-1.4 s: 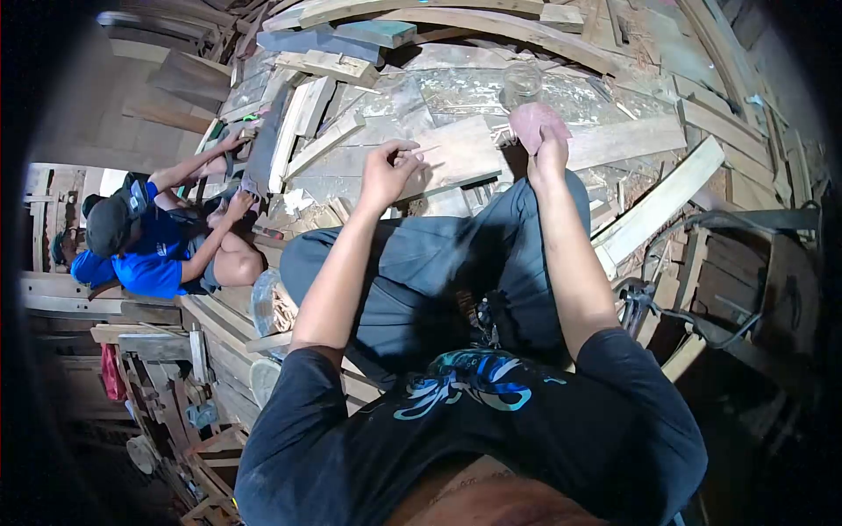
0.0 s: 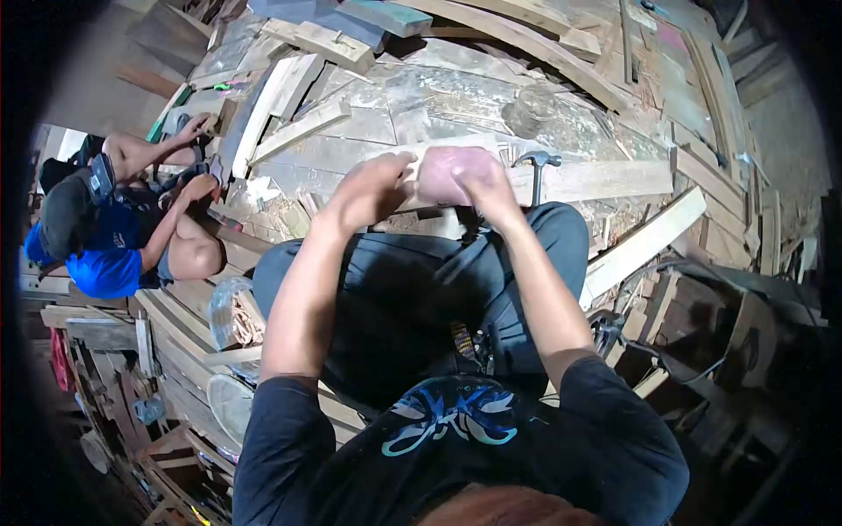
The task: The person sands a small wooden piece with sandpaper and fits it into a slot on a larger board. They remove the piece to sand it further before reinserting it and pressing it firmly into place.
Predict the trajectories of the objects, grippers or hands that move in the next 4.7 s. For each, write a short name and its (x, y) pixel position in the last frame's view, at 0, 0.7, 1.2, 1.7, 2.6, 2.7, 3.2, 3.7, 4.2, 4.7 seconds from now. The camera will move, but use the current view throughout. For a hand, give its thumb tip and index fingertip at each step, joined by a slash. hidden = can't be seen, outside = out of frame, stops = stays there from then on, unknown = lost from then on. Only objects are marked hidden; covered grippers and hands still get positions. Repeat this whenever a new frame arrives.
pink sandpaper sheet: (450, 174) (438, 173) stops
small wooden peg: (410, 168) hidden hidden hidden (402, 135) (403, 136) (418, 155) (426, 165) hidden hidden
left hand: (411, 189)/(413, 163) (412, 205)/(405, 188) (416, 202)/(412, 184) (415, 196)/(411, 176) (384, 149)/(380, 134) (385, 151)/(381, 136) (399, 167)/(403, 153) (421, 171)/(421, 165) (427, 180)/(424, 175) (427, 171)/(425, 165)
right hand: (455, 172)/(457, 155) (512, 136)/(510, 136) (502, 131)/(500, 126) (500, 100)/(501, 101) (430, 138)/(427, 131) (431, 137)/(429, 130) (448, 154)/(439, 152) (441, 184)/(447, 162) (447, 181)/(446, 166) (442, 176)/(446, 166)

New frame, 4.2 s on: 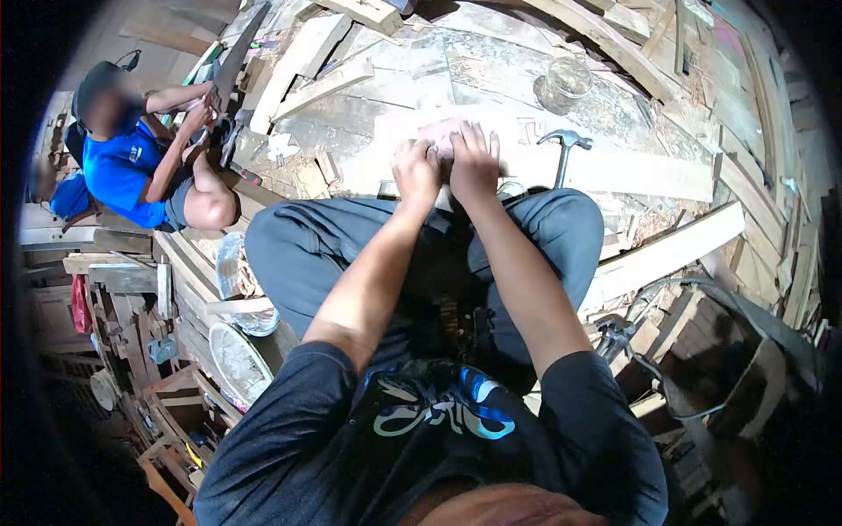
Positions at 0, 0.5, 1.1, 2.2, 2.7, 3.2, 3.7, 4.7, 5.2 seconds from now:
small wooden peg: hidden hidden hidden hidden hidden hidden (424, 119) (414, 152) (414, 158)
left hand: (432, 148)/(429, 144) (433, 139)/(433, 133) (432, 142)/(434, 136) (431, 143)/(431, 136) (431, 139)/(431, 133) (433, 135)/(431, 130) (418, 124)/(418, 118) (413, 155)/(412, 149) (417, 163)/(416, 152)
right hand: (454, 151)/(455, 136) (449, 146)/(455, 135) (448, 147)/(455, 136) (447, 147)/(455, 136) (448, 148)/(456, 137) (446, 147)/(456, 137) (447, 155)/(454, 135) (422, 166)/(420, 149) (425, 174)/(424, 157)

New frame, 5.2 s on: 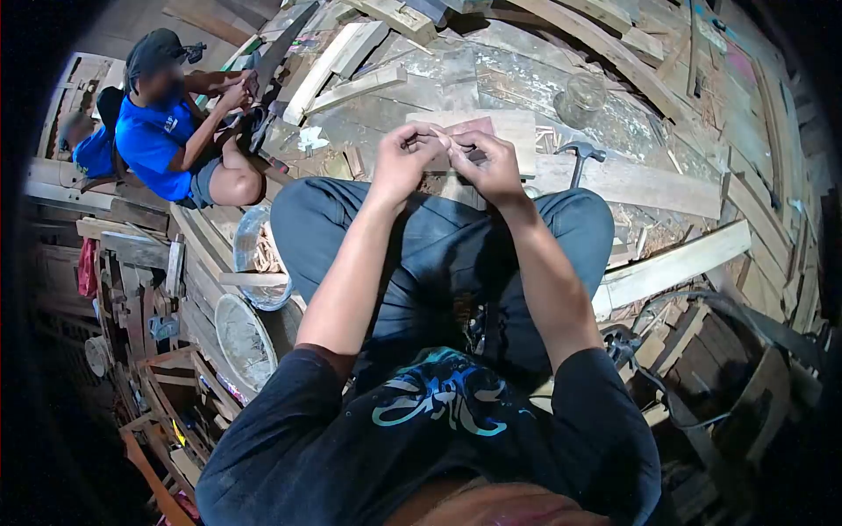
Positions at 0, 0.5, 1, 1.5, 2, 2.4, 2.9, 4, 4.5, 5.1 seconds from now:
small wooden peg: (443, 138) (445, 139) (447, 149) (442, 143) (438, 142) (442, 147) (445, 143) (441, 142) (465, 137) hidden
left hand: (446, 142)/(446, 133) (443, 143)/(444, 144) (432, 140)/(431, 148) (434, 142)/(434, 134) (418, 134)/(424, 133) (427, 141)/(429, 138) (429, 135)/(436, 137) (439, 140)/(435, 139) (463, 137)/(459, 135) (465, 135)/(464, 132)
right hand: (452, 153)/(452, 139) (453, 155)/(459, 143) (449, 170)/(457, 147) (455, 158)/(458, 145) (457, 152)/(459, 143) (447, 154)/(448, 142) (456, 152)/(454, 139) (490, 137)/(491, 121) (477, 149)/(478, 143) (476, 146)/(480, 139)

